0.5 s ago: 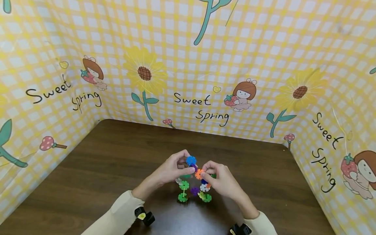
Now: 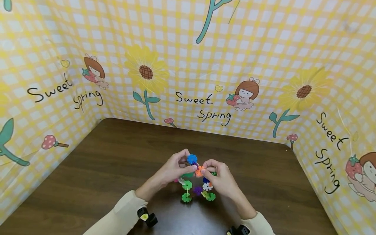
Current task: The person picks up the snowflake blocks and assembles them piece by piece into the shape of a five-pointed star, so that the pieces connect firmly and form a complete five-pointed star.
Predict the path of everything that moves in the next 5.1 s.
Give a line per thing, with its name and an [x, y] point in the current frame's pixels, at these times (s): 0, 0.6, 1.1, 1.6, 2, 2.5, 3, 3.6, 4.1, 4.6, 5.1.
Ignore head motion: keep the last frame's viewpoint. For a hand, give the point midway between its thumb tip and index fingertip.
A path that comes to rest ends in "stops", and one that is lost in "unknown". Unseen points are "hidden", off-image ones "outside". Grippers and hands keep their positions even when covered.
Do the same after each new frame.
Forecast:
right hand: [195, 169] [194, 168] [200, 169] [203, 166] [202, 166] [201, 167] [202, 168] [203, 165] [205, 166] [205, 165] [207, 164]

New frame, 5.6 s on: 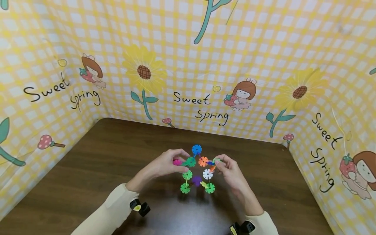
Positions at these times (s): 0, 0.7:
left hand: [183, 163] [174, 160]

